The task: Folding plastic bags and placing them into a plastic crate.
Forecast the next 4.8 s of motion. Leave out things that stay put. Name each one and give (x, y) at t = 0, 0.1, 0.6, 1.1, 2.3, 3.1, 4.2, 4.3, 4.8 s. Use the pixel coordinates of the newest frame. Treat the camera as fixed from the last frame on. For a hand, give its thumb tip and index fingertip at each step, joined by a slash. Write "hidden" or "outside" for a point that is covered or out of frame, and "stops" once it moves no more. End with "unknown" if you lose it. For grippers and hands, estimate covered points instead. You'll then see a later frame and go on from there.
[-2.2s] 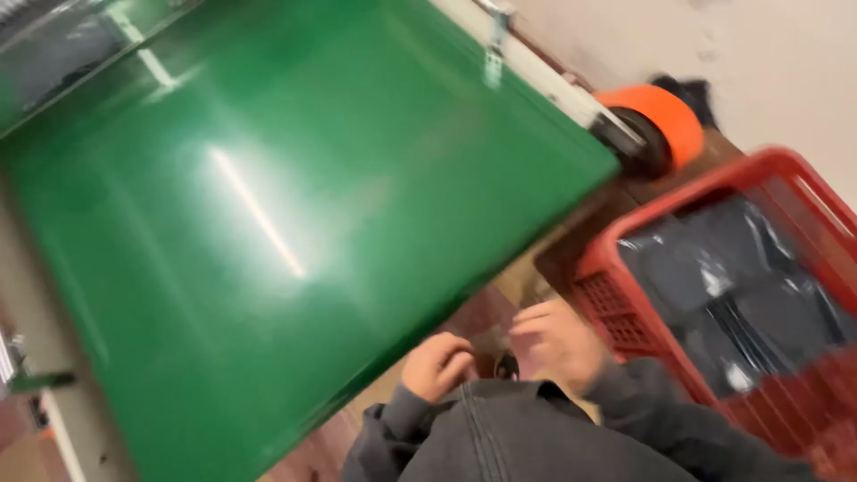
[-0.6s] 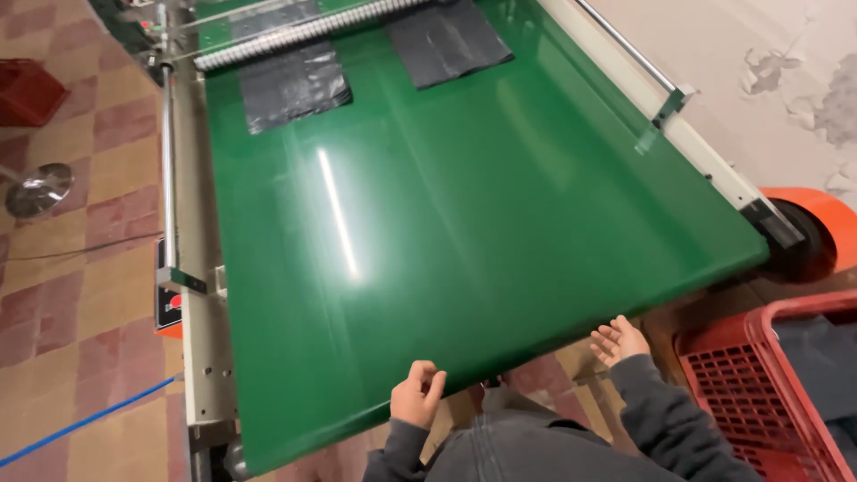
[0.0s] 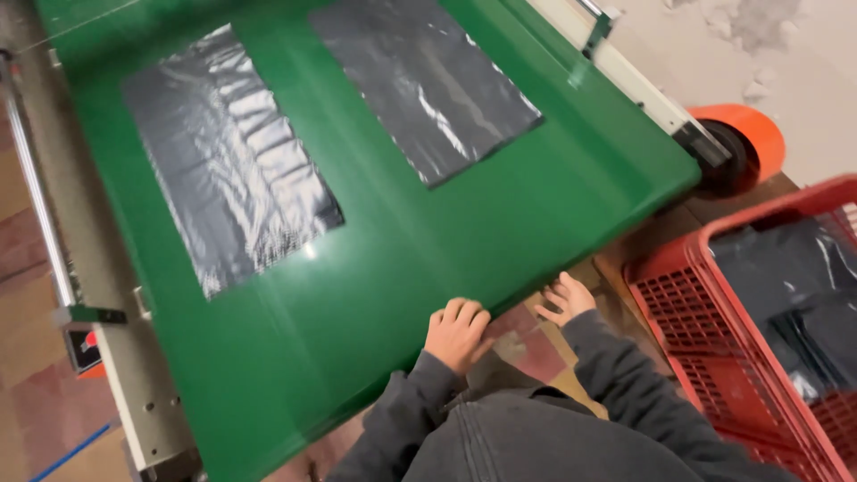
dark gray plastic bag: (426, 78) (426, 78) (544, 188) (539, 156) (504, 147) (542, 171) (532, 169) (517, 166) (504, 212)
left hand: (491, 345)/(485, 321) (499, 335)/(495, 301) (536, 294)/(536, 292) (488, 251)/(490, 238) (459, 179)/(475, 180) (482, 255)/(477, 259) (491, 220)/(472, 217) (475, 230)/(453, 214) (296, 448)/(292, 459)
right hand: (562, 272)/(566, 279) (563, 272)/(566, 277) (577, 325)/(583, 297) (605, 224)/(613, 204) (506, 140)/(504, 128) (541, 246)/(522, 220) (495, 231)/(489, 207) (479, 235)/(473, 204) (486, 297)/(477, 280)

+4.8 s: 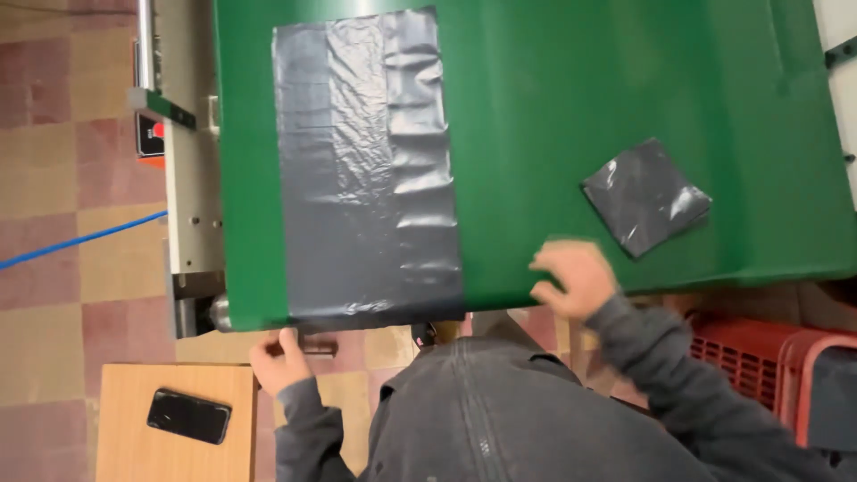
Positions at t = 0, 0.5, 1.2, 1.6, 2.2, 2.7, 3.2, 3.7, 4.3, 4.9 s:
dark gray plastic bag: (645, 197) (645, 197) (645, 197) (645, 197) (645, 197) (645, 197) (645, 197) (645, 197) (767, 281) (735, 272)
dark gray plastic bag: (368, 171) (389, 182) (392, 187) (389, 191) (371, 205) (370, 204) (396, 237) (429, 238) (659, 251) (677, 252)
left hand: (286, 333)/(278, 340) (327, 306)/(323, 313) (287, 179)/(291, 172) (332, 183)/(317, 163) (261, 169)/(328, 165) (342, 264)/(302, 218) (392, 271)/(385, 275) (401, 218)/(379, 215) (622, 212)/(597, 202) (648, 223)/(634, 187)
right hand: (535, 289)/(535, 267) (476, 296)/(480, 290) (505, 128)/(475, 135) (442, 144)/(453, 113) (432, 174)/(423, 172) (458, 222)/(444, 211) (395, 297)/(384, 291) (458, 252)/(458, 244) (661, 268)/(675, 265) (673, 275)/(687, 277)

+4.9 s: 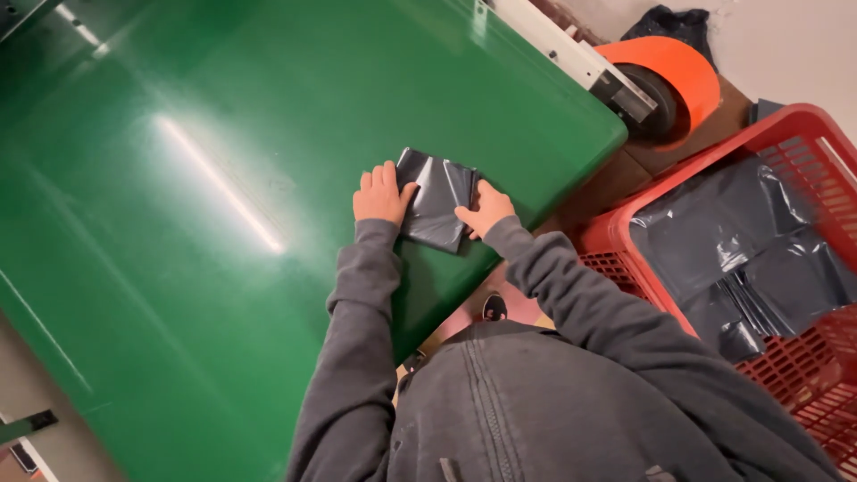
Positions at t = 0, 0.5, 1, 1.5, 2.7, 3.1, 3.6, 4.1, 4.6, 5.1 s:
dark gray plastic bag: (449, 201) (536, 212) (811, 350) (690, 344) hidden hidden hidden hidden hidden hidden
dark gray plastic bag: (434, 199) (501, 212) (780, 352) (669, 345) (690, 339) (709, 326) stops
left hand: (418, 184)/(388, 164) (492, 210)/(507, 195) (574, 251)/(589, 231) (565, 248)/(577, 231) (539, 256)/(548, 240) (525, 344)/(525, 331) (337, 421)/(322, 436) (314, 428)/(297, 403) (209, 428)/(183, 409) (321, 379)/(296, 362)
right hand: (457, 213)/(469, 207) (519, 210)/(517, 175) (836, 373)/outside (693, 370)/(688, 358) (645, 346)/(664, 304) (646, 342)/(629, 317) (308, 334)/(263, 409) (289, 365)/(227, 433) (472, 272)/(460, 281) (462, 277)/(472, 276)

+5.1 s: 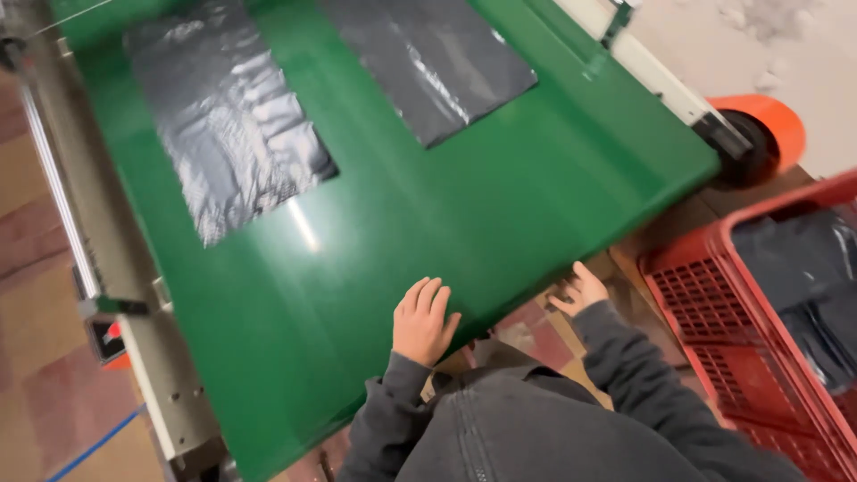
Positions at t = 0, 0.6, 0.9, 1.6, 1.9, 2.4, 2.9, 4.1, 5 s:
dark gray plastic bag: (426, 56) (524, 180) (540, 200) (507, 175) (501, 161) (501, 152) (522, 186) (547, 202) (524, 180)
left hand: (458, 311)/(446, 287) (535, 284)/(542, 269) (551, 300)/(562, 288) (436, 177)/(428, 185) (423, 173)/(416, 180) (489, 161)/(476, 151) (417, 207)/(442, 205) (504, 214)/(489, 223) (463, 273)/(446, 254)
right hand: (573, 263)/(574, 270) (581, 280)/(588, 276) (617, 318)/(615, 302) (539, 144)/(547, 130) (535, 129)/(543, 109) (503, 127)/(500, 114) (588, 204)/(570, 195) (566, 232)/(563, 228) (492, 236)/(480, 196)

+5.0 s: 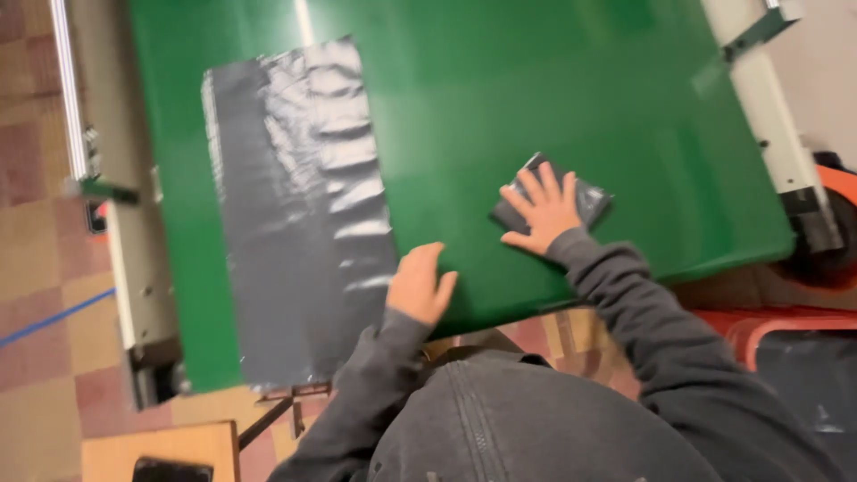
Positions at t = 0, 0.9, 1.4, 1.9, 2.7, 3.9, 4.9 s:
dark gray plastic bag: (552, 204) (534, 256) (534, 256) (534, 256) (534, 256) (534, 256) (588, 269)
dark gray plastic bag: (301, 214) (343, 181) (377, 254) (357, 225) (358, 235) (395, 262) (544, 240)
left hand: (449, 278)/(438, 250) (314, 340)/(320, 323) (305, 420)/(307, 406) (257, 208)/(256, 215) (286, 214)/(332, 215) (359, 262)/(356, 269) (527, 220)/(514, 215)
right hand: (500, 242)/(502, 193) (426, 295)/(432, 294) (497, 377)/(468, 357) (392, 165)/(407, 158) (378, 174)/(378, 164) (418, 275)/(413, 268) (576, 256)/(584, 254)

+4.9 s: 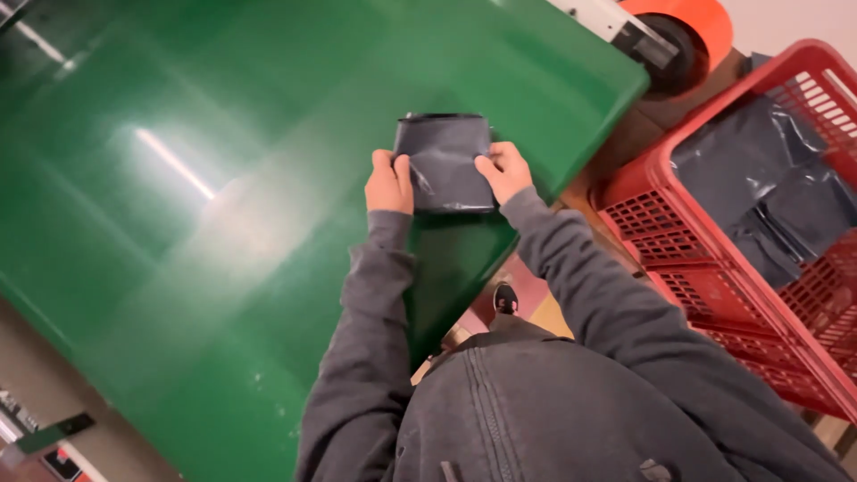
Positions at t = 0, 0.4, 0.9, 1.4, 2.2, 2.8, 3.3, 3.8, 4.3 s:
dark gray plastic bag: (449, 161) (454, 150) (457, 140) (641, 153) (798, 281) hidden hidden hidden hidden
dark gray plastic bag: (445, 165) (442, 169) (441, 172) (489, 187) (723, 303) (749, 296) (761, 277) stops
left hand: (405, 158)/(395, 161) (406, 154)/(393, 165) (414, 162)/(394, 167) (498, 194)/(501, 172) (596, 215)/(598, 193) (582, 229)/(582, 213) (577, 283)/(572, 271) (497, 365)/(492, 346) (351, 384)/(357, 395)
right hand: (476, 159)/(482, 152) (474, 162)/(485, 148) (430, 191)/(420, 160) (519, 183)/(523, 136) (776, 320)/(781, 314) (712, 311)/(731, 262) (810, 287)/(812, 239) (418, 397)/(398, 403) (368, 366)/(354, 394)

